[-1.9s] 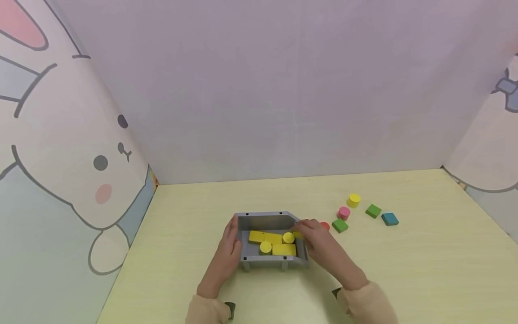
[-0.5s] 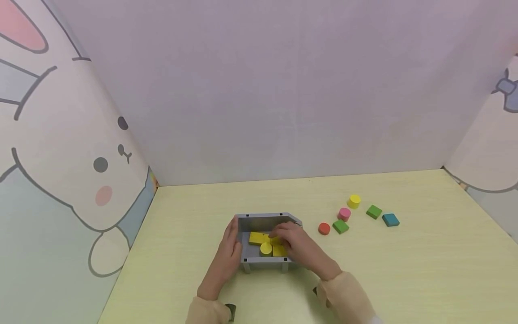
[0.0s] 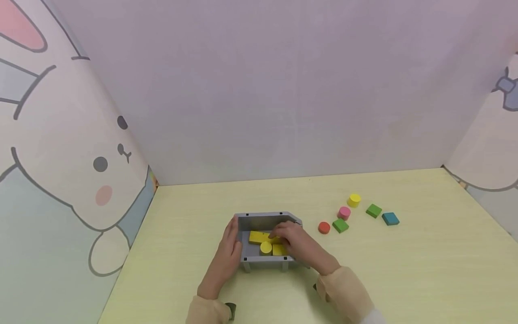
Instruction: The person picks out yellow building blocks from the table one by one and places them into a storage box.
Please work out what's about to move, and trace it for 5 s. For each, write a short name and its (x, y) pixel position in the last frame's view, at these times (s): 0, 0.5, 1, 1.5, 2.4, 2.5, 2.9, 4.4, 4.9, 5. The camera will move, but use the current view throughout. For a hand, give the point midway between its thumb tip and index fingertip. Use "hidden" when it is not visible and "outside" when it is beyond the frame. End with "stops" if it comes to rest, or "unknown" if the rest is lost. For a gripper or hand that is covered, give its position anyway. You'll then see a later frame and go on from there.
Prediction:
right hand: (280, 238) (279, 238) (285, 234) (294, 228) (312, 219) (314, 218) (324, 214) (344, 206) (349, 203) (350, 202)

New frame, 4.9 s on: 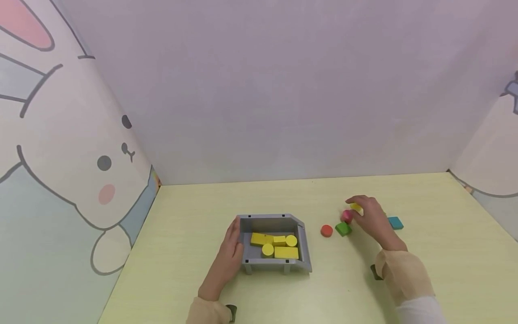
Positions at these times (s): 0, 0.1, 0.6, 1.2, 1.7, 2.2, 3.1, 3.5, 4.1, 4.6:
yellow cylinder block: (356, 206) (356, 206) (356, 206) (357, 203) (356, 205) (357, 206) (353, 205) (350, 204) (344, 206) (335, 211)
right hand: (352, 206) (354, 205) (356, 201) (357, 201) (358, 202) (358, 204) (356, 204) (352, 203) (346, 205) (339, 209)

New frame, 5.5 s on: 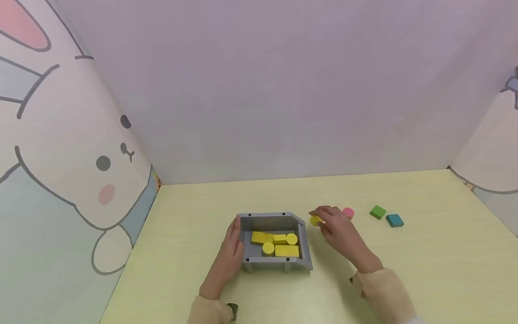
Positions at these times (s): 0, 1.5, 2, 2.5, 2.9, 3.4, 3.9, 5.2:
yellow cylinder block: (316, 220) (278, 231) (268, 233) stops
right hand: (319, 219) (283, 229) (274, 230) (272, 231) (271, 233) (270, 234) (271, 234) (296, 221)

